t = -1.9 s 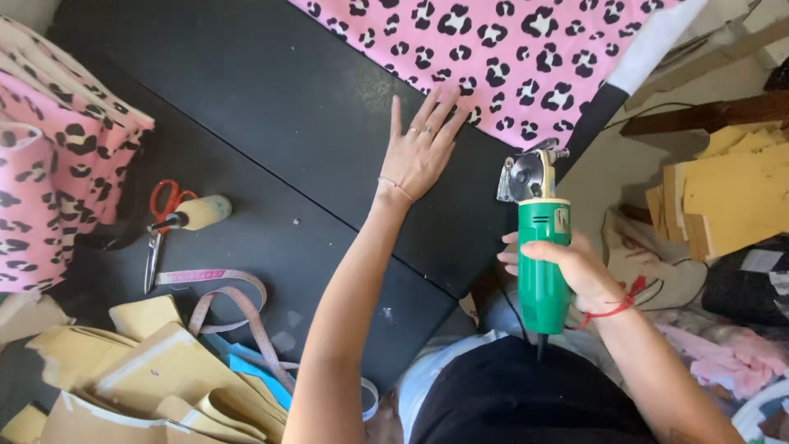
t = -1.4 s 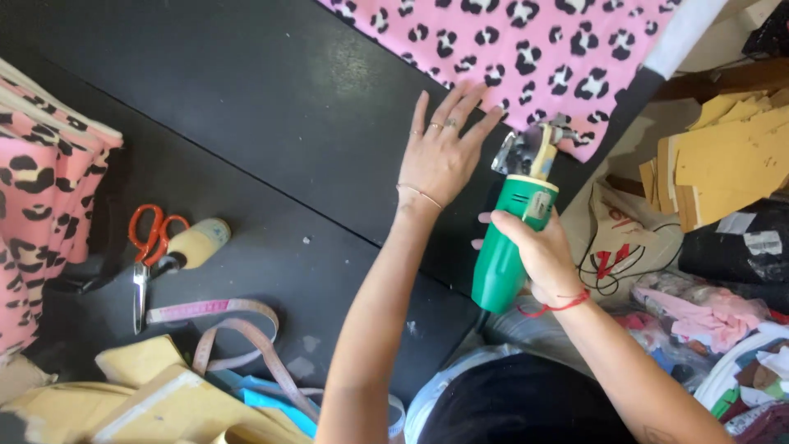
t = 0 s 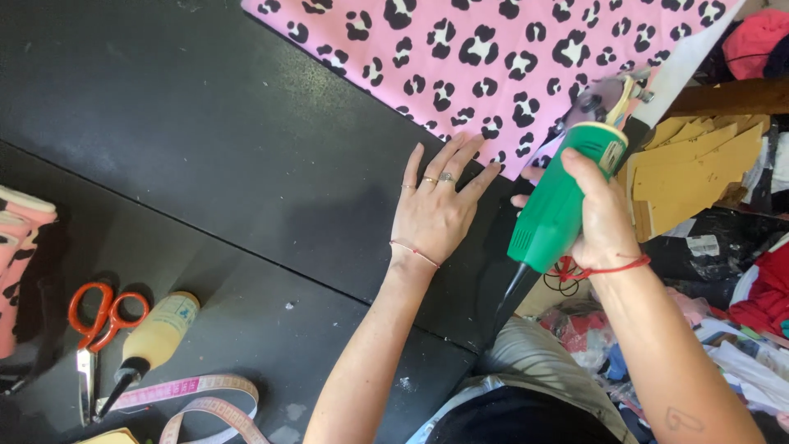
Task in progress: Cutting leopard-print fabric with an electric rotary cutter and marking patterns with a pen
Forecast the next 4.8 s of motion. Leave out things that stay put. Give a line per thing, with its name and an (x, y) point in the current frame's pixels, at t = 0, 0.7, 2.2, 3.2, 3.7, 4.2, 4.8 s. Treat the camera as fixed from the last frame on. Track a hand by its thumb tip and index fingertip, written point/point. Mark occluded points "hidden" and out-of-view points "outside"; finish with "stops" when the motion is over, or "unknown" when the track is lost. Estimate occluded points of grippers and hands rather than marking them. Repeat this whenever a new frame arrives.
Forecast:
green electric rotary cutter: (573, 179) (650, 92) outside outside outside outside outside
left hand: (472, 190)/(500, 164) (478, 185)/(504, 160) (668, 111)/(619, 93) (644, 51)/(615, 63) (645, 51)/(620, 56) (651, 48)/(621, 60) (662, 39)/(631, 52)
right hand: (562, 155)/(551, 155) (648, 48)/(626, 64) outside outside outside outside outside

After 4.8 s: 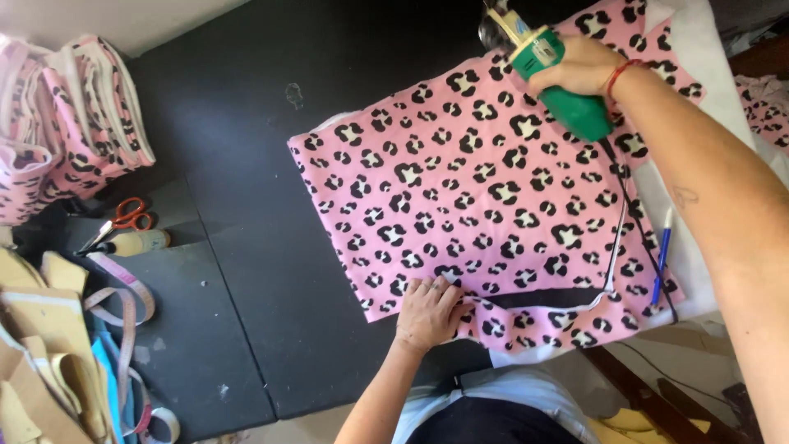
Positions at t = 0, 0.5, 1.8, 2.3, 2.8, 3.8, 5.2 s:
green electric rotary cutter: (550, 74) (616, 318) outside (271, 426) (257, 391) (269, 315) (314, 196)
pink leopard-print fabric panel: (462, 191) (453, 189) (353, 277) (368, 279) stops
left hand: (472, 301)/(456, 295) (445, 330)/(442, 317) (259, 356)/(274, 353) (248, 324)/(259, 321) (244, 321)/(254, 323) (236, 320)/(249, 321) (242, 325)/(240, 318)
right hand: (529, 92)/(541, 83) (592, 333)/(597, 301) outside (238, 429)/(273, 408) (234, 384)/(266, 378) (243, 305)/(279, 297) (295, 179)/(311, 185)

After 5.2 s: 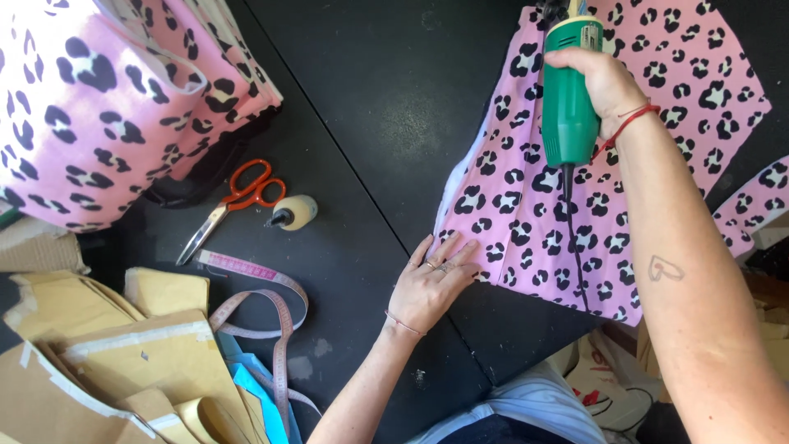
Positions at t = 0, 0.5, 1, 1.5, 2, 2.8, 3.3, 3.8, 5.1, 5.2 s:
green electric rotary cutter: (570, 76) (578, 87) (627, 330) (545, 401) outside outside (722, 81) hidden outside outside
pink leopard-print fabric panel: (598, 185) (598, 185) (598, 185) (598, 185) (598, 185) (677, 159) (518, 199) (522, 275) stops
tapered leopard-print fabric strip: (487, 166) (503, 338) outside outside outside stops
red-handled scissors: (231, 205) (231, 205) (231, 205) (231, 205) (231, 205) (231, 205) (231, 205) (231, 205) (553, 362) (577, 348)
left hand: (474, 276)/(472, 268) (434, 409)/(445, 398) outside outside outside (573, 183)/(541, 167) (434, 252)/(416, 252) (263, 251)/(240, 246) (531, 391)/(522, 380) (566, 377)/(554, 366)
right hand: (548, 56)/(548, 69) (552, 72)/(553, 72) (628, 344)/(618, 338) (527, 397)/(515, 375) outside outside (696, 88)/(721, 87) unknown

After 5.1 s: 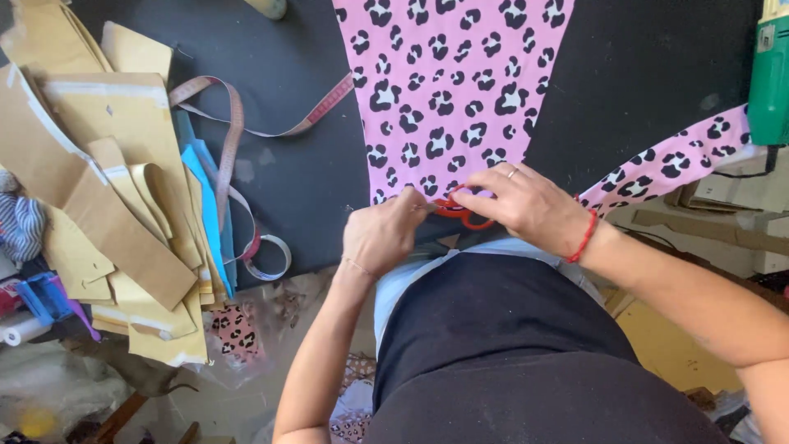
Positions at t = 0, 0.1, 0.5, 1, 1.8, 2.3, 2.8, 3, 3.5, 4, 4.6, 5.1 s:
red-handled scissors: (459, 210) (488, 209) (567, 198) (584, 220) (539, 214) (512, 223) (490, 221) (486, 222) (467, 226) (452, 225) (433, 225) (425, 243)
left hand: (421, 210)/(418, 203) (456, 206)/(451, 200) (484, 172)/(502, 139) (468, 181)/(488, 146) (472, 193)/(487, 149) stops
right hand: (479, 196)/(458, 194) (507, 206)/(491, 197) (596, 222)/(590, 198) (591, 256)/(607, 210) (545, 240)/(567, 204) (518, 249)/(534, 205) (498, 251)/(515, 207) (497, 246)/(513, 212) (473, 245)/(491, 215) (454, 241)/(461, 203) (441, 240)/(446, 211) (447, 256)/(436, 219)

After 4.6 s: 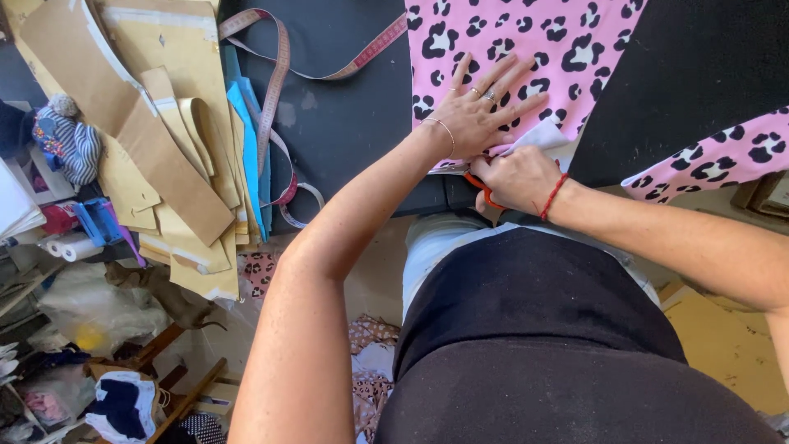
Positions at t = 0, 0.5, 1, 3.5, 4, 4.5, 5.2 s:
pink leopard-print fabric panel: (520, 55) (520, 55) (520, 55) outside (611, 167) (549, 61) outside
second pink leopard-print fabric panel: hidden hidden hidden (557, 38) (557, 38) outside hidden
red-handled scissors: (472, 176) (463, 195) (744, 65) (737, 47) stops
left hand: (522, 140)/(547, 96) (520, 146)/(549, 96) (510, 157)/(541, 132) (557, 46)/(560, 30) (524, 150)/(526, 139) (491, 80)/(477, 82) outside
right hand: (478, 200)/(487, 168) (481, 218)/(475, 177) (732, 112)/(749, 79) unknown

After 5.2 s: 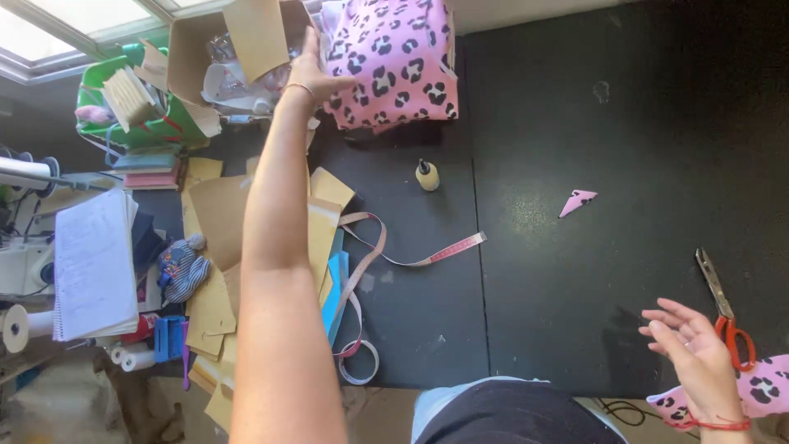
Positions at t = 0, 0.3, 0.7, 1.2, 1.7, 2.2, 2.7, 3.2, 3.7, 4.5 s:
pink leopard-print fabric panel: (394, 62) (407, 69) (398, 102) hidden hidden hidden hidden hidden hidden hidden
leopard-print fabric remnant with white backing: (762, 388) (762, 388) (762, 388) (762, 388) (762, 388) (762, 388) outside outside outside outside
small pink fabric scrap: (577, 201) (577, 201) (600, 204) (425, 407) hidden hidden hidden hidden hidden hidden
left hand: (354, 79)/(309, 32) (399, 77)/(394, 34) (592, 216)/(577, 204) (434, 425)/(440, 423) (312, 432)/(305, 431) (510, 441)/(512, 434) (777, 413)/outside (705, 326)/(697, 325) (650, 347)/(658, 335) (782, 411)/(772, 420)
right hand: (657, 323)/(661, 302) (672, 332)/(674, 313) (655, 335)/(654, 315) (596, 346)/(586, 336) (493, 388)/(489, 379) (666, 399)/(665, 390) outside outside outside outside

